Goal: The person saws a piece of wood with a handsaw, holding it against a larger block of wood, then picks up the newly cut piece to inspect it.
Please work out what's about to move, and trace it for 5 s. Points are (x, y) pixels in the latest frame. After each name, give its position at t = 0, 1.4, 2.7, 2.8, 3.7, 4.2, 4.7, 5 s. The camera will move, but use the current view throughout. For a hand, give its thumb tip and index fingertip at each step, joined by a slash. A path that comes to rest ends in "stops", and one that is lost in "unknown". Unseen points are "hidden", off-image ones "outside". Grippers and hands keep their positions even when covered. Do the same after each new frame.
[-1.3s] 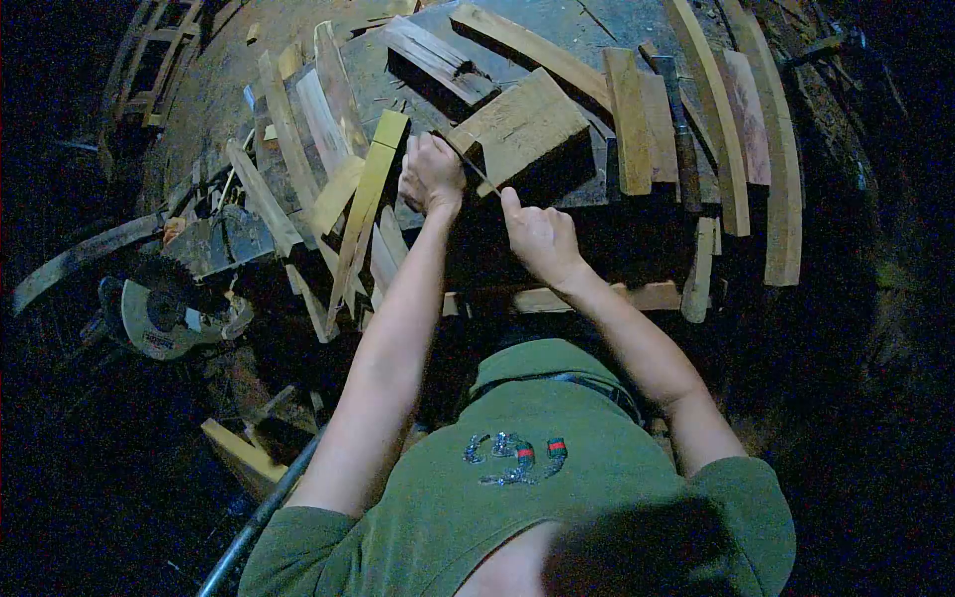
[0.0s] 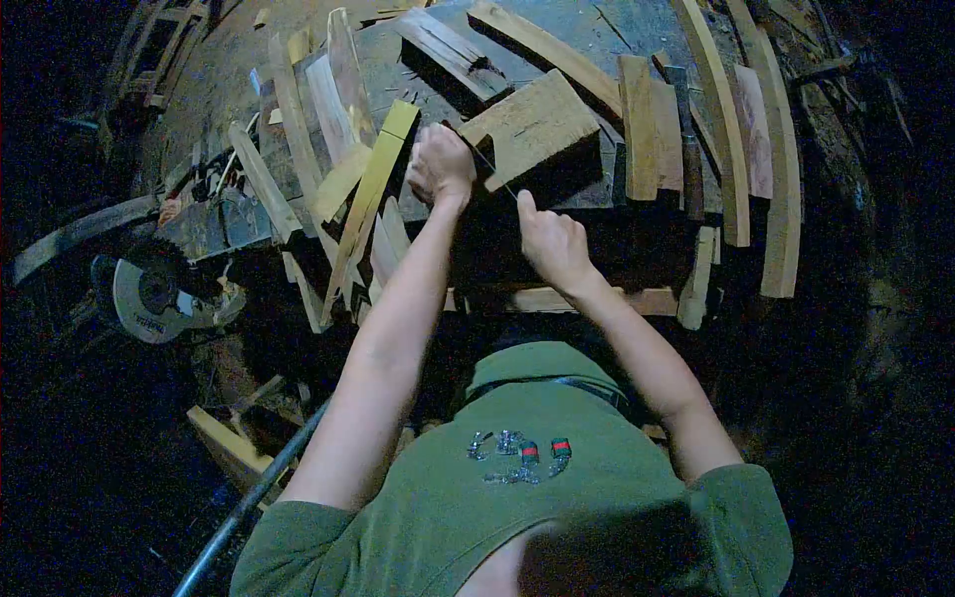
thin-bladed handsaw: (492, 170) (493, 168) (496, 166) (481, 156) (487, 160) (493, 158) (474, 138) (541, 124)
left hand: (444, 128)/(443, 140) (441, 132)/(443, 141) (442, 125)/(442, 134) (444, 127)/(442, 135) (441, 122)/(442, 130) (443, 122)/(443, 129) (448, 125)/(443, 128) (466, 147)/(445, 128)
right hand: (535, 219)/(533, 205) (527, 211)/(529, 204) (537, 214)/(534, 200) (522, 197)/(519, 182) (526, 207)/(527, 197) (532, 201)/(532, 192) (495, 163)/(500, 154) (566, 194)/(574, 195)

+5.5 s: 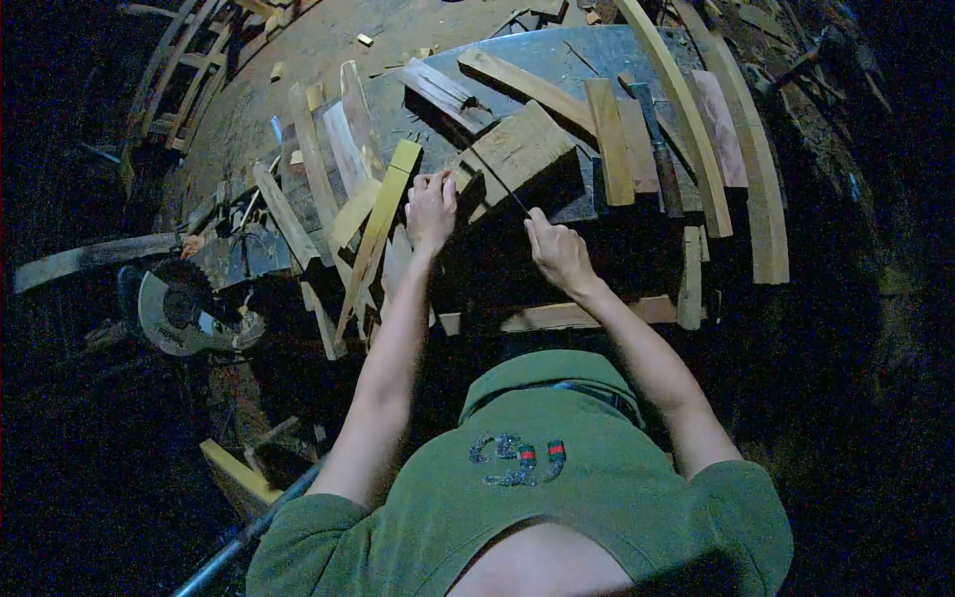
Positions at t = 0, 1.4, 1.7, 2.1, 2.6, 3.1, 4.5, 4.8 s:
thin-bladed handsaw: (495, 178) (472, 183) (489, 198) (472, 184) (474, 185) (479, 189) (488, 185) (484, 196)
right hand: (530, 225)/(537, 224) (507, 208)/(506, 203) (527, 230)/(526, 226) (506, 210)/(505, 203) (504, 211)/(502, 205) (514, 220)/(514, 218) (528, 232)/(533, 228) (524, 228)/(521, 217)

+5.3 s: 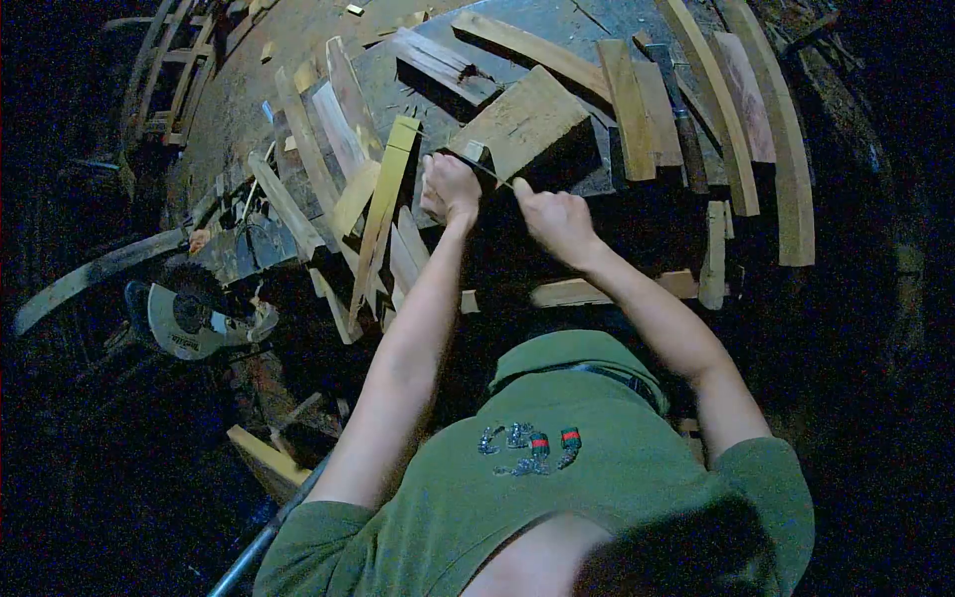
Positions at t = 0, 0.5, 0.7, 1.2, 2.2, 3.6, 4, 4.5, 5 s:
thin-bladed handsaw: (485, 172) (485, 170) (477, 166) (480, 167) (491, 175) (487, 169) (455, 144) (532, 130) (492, 167)
left hand: (447, 155)/(447, 164) (445, 155)/(446, 164) (446, 155)/(447, 163) (448, 153)/(448, 161) (448, 155)/(450, 163) (449, 150)/(452, 158) (452, 157)/(452, 162) (472, 180)/(453, 164) (460, 161)/(450, 154)
right hand: (532, 198)/(529, 194) (530, 196)/(526, 188) (520, 189)/(516, 181) (518, 189)/(516, 184) (535, 206)/(532, 198) (527, 195)/(526, 191) (507, 179)/(511, 175) (564, 189)/(568, 187) (533, 207)/(540, 206)

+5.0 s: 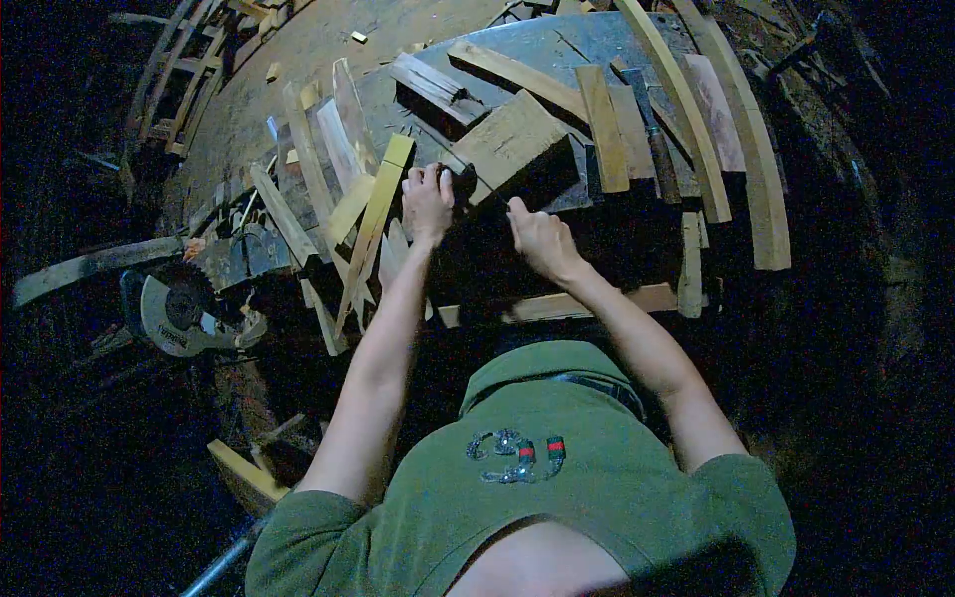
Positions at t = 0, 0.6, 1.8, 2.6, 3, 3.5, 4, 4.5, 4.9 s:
thin-bladed handsaw: (477, 178) (479, 191) (443, 162) (461, 176) (479, 192) (468, 181) (459, 173) (448, 165) (495, 132)
left hand: (448, 174)/(440, 168) (438, 165)/(434, 170) (433, 159)/(429, 166) (435, 159)/(432, 167) (434, 162)/(432, 169) (436, 159)/(432, 165) (435, 159)/(432, 166) (435, 160)/(431, 164) (445, 162)/(430, 157)
right hand: (514, 215)/(521, 214) (518, 219)/(518, 216) (472, 182)/(473, 180) (496, 204)/(495, 199) (519, 228)/(515, 219) (506, 215)/(506, 209) (494, 200)/(493, 194) (479, 188)/(476, 180) (517, 181)/(524, 178)

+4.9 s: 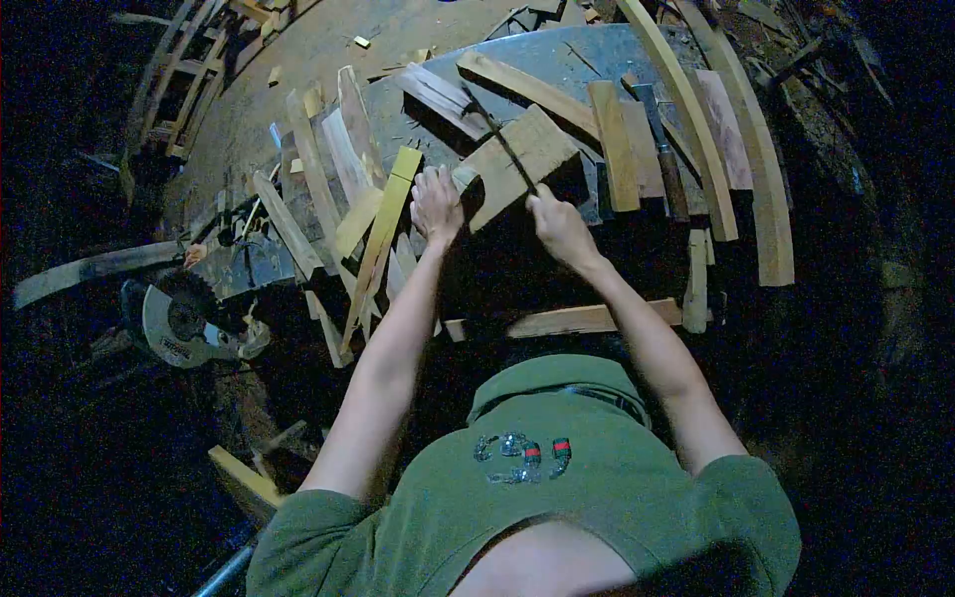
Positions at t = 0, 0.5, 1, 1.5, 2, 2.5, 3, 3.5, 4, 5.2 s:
thin-bladed handsaw: (507, 149) (516, 176) (469, 190) (479, 198) (486, 205) (494, 210) (492, 212) (488, 210) (484, 205) (464, 187)
left hand: (455, 178)/(440, 172) (454, 200)/(447, 184) (459, 205)/(446, 186) (439, 183)/(436, 190) stops
right hand: (530, 200)/(536, 197) (549, 231)/(556, 229) (511, 229)/(516, 223) (520, 225)/(514, 209) (529, 234)/(528, 231) (531, 239)/(528, 232) (530, 247)/(530, 241) (527, 244)/(525, 236) (525, 241)/(523, 233) (502, 216)/(500, 207)

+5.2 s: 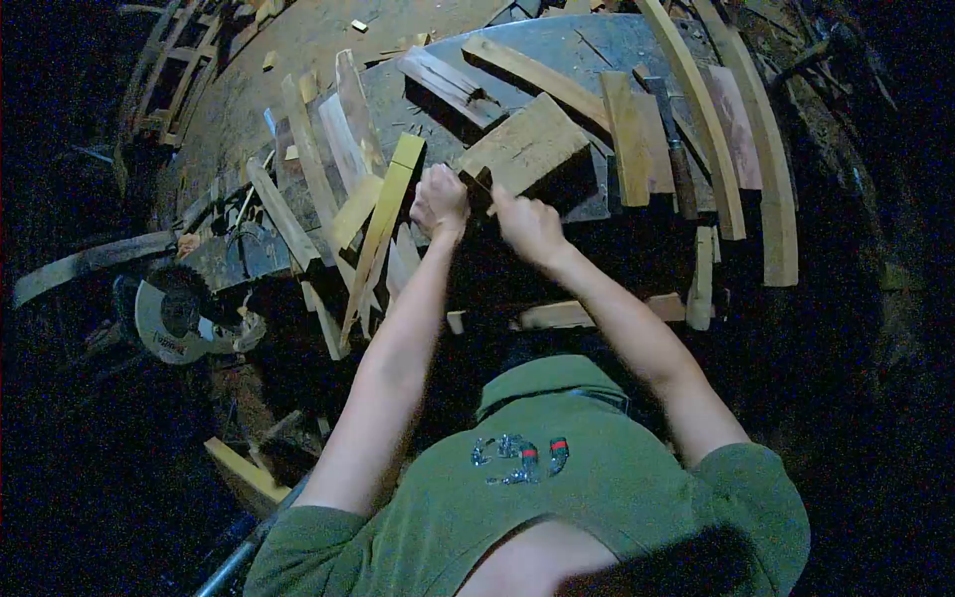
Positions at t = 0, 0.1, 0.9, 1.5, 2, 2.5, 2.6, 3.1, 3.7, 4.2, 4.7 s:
thin-bladed handsaw: (470, 178) (499, 198) (450, 157) (521, 181) (494, 194) (469, 176) (479, 184) (489, 190) (504, 201) (499, 201) (494, 194)
left hand: (446, 168)/(445, 180) (445, 164)/(443, 177) (444, 164)/(440, 174) (474, 194)/(464, 175) (453, 170)/(445, 171) stops
right hand: (510, 208)/(508, 199) (542, 239)/(539, 230) (495, 191)/(498, 186) (557, 235)/(564, 229) (536, 232)/(537, 229) (501, 198)/(498, 191) (518, 214)/(516, 206) (530, 225)/(527, 217) (546, 245)/(540, 227) (539, 236)/(536, 230) (536, 231)/(532, 223)

